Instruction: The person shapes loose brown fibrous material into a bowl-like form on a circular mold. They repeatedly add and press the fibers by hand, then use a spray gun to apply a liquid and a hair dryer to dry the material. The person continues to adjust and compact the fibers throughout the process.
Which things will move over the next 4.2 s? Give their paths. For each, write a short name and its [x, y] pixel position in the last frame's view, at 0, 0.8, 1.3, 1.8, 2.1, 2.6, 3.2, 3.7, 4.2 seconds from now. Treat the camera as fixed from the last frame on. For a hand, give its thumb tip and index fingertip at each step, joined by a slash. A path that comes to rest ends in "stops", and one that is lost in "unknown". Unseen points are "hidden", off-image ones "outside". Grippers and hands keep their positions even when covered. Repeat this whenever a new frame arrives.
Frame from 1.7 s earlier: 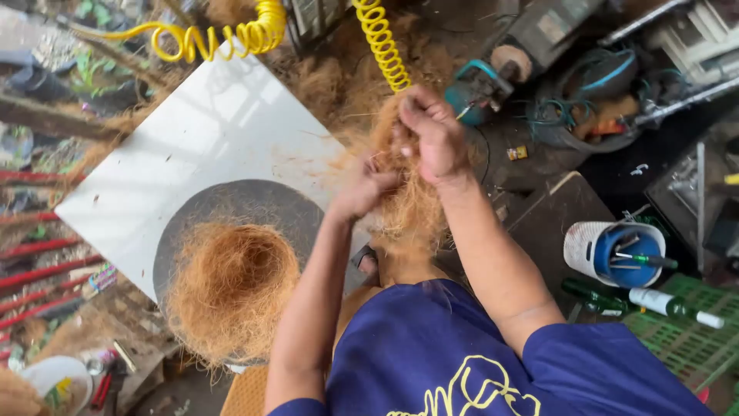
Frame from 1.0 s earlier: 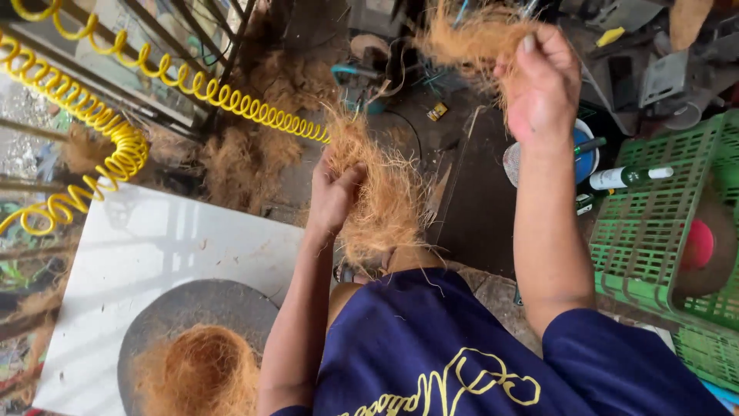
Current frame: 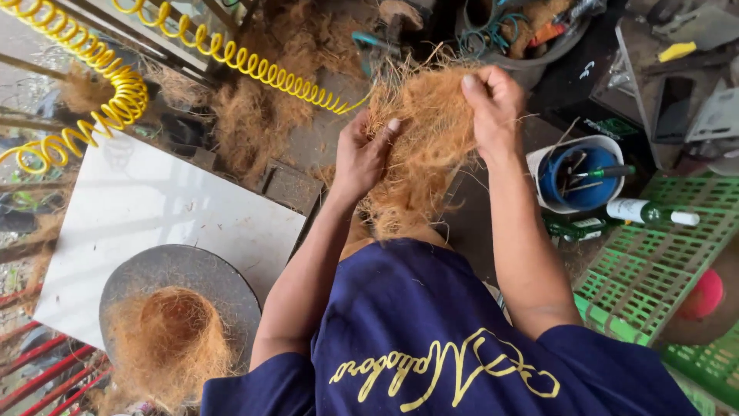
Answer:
large clump of loose brown coconut fiber: [410, 162] [378, 155] [97, 228] [57, 290] [45, 308] stops
handful of brown coconut fiber: [441, 106] outside [385, 92] [287, 230] [183, 290] outside outside outside outside
left hand: [397, 122]/[399, 129] [369, 136]/[346, 143] outside unknown
right hand: [464, 82]/[467, 93] outside [394, 90]/[394, 79] [280, 208]/[279, 203] [174, 276]/[170, 272] [125, 414]/[122, 410] outside outside outside

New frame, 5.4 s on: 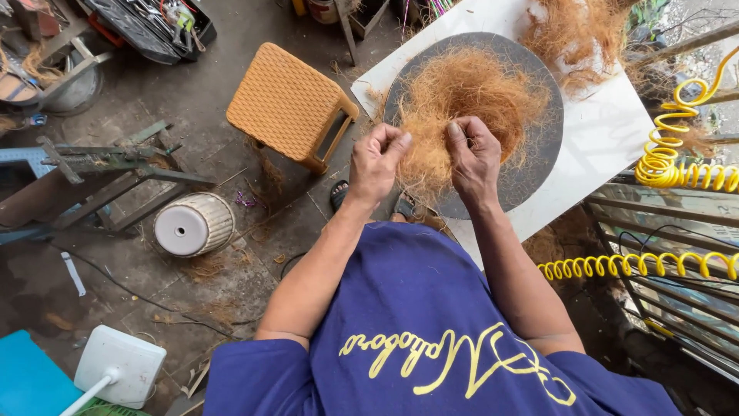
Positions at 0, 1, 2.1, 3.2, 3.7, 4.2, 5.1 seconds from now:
handful of brown coconut fiber: [425, 153] [419, 127] [433, 120] [533, 164] [640, 177] [652, 163] [520, 128]
left hand: [409, 136]/[409, 146] [410, 135]/[375, 92] [428, 139]/[402, 89] [409, 131]/[385, 106] [418, 129]/[392, 113] [408, 184]/[401, 184] [522, 127]/[516, 118]
right hand: [450, 124]/[443, 132] [432, 146]/[440, 126] [437, 139]/[446, 120] [543, 174]/[551, 163] [639, 167]/[657, 159] [649, 172]/[678, 145] [515, 145]/[522, 133]

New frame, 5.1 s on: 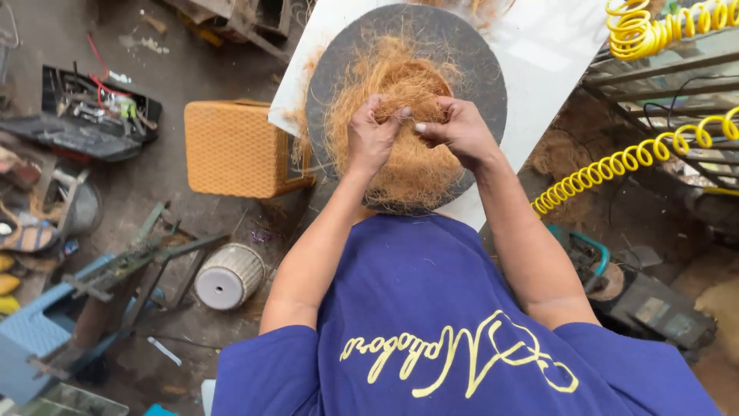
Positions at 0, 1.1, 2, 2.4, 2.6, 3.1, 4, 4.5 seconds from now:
handful of brown coconut fiber: [410, 106] [400, 55] [401, 59] [407, 49] [406, 50] [411, 57] hidden hidden
left hand: [408, 107]/[400, 98] [383, 67]/[346, 24] [376, 57]/[371, 46] [407, 66]/[399, 72] [413, 72]/[413, 92] [398, 45]/[394, 67] [392, 147]/[369, 133] [349, 94]/[344, 78]
right hand: [414, 126]/[417, 108] [437, 62]/[445, 45] [443, 69]/[432, 46] [461, 54]/[457, 55] [439, 78]/[441, 83] [414, 103]/[419, 84] [394, 144]/[403, 138] [465, 122]/[473, 110]

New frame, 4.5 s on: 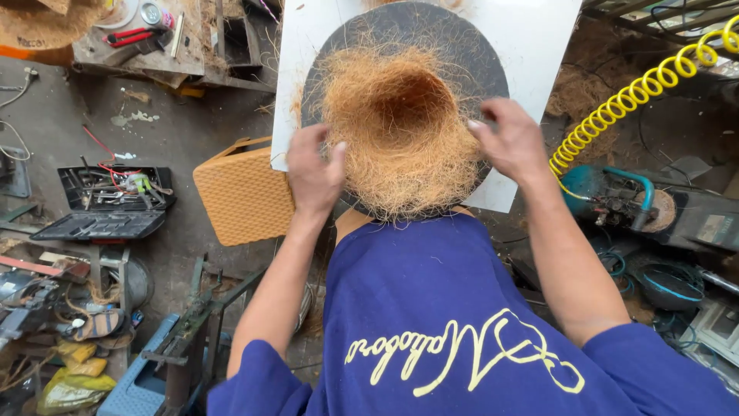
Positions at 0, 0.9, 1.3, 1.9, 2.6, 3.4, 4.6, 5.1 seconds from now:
left hand: [345, 145]/[334, 131] [371, 180]/[341, 173] [336, 110]/[309, 87] outside outside outside outside outside
right hand: [466, 131]/[471, 114] [473, 132]/[479, 127] [498, 11]/outside outside outside outside outside outside

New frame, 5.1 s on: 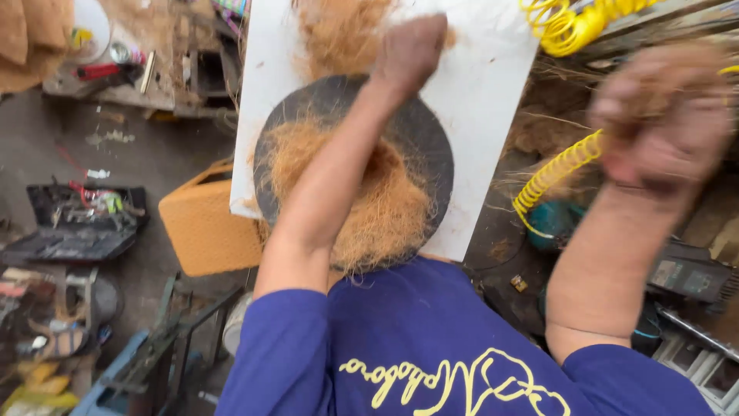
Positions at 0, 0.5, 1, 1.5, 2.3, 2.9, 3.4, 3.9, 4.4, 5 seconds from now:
large clump of loose brown coconut fiber: [341, 32] [341, 32] [341, 32] [341, 32] [341, 32] [341, 32] [341, 32] [317, 15] [322, 37] [364, 12]
small tuft of brown coconut fiber: [647, 98] [473, 150] [366, 182] [329, 209] [355, 173] hidden hidden hidden hidden hidden
right hand: [662, 96]/[647, 87] [469, 154]/[478, 131] [377, 185]/[378, 168] [338, 224]/[340, 215] [374, 164]/[371, 169] [353, 147]/[346, 147] [366, 128]/[362, 128] [326, 53]/[309, 42] [325, 21]/[299, 8] outside

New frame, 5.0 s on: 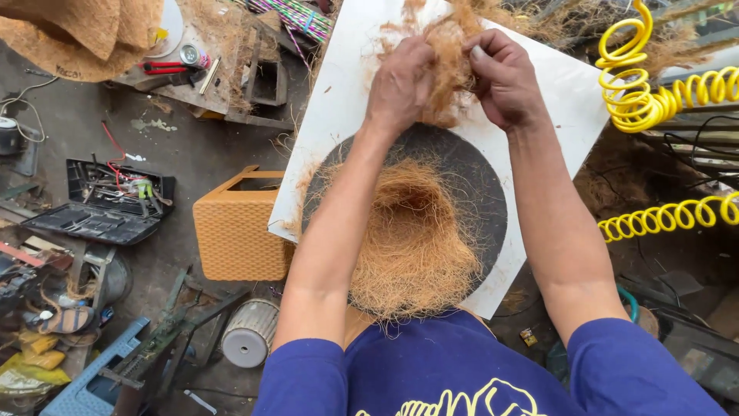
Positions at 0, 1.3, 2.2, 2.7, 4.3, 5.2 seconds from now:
large clump of loose brown coconut fiber: [445, 64] [463, 88] [413, 76] [413, 93] stops
small tuft of brown coconut fiber: hidden hidden [532, 101] [516, 117] [498, 226] [441, 256]
left hand: [430, 69]/[435, 66] [434, 53]/[436, 60] [502, 102]/[512, 43] [503, 117]/[501, 90] unknown
right hand: [474, 48]/[473, 50] [516, 77]/[522, 67] [546, 97]/[554, 77] [530, 108]/[536, 73] [502, 227]/[495, 216] [444, 256]/[451, 246]

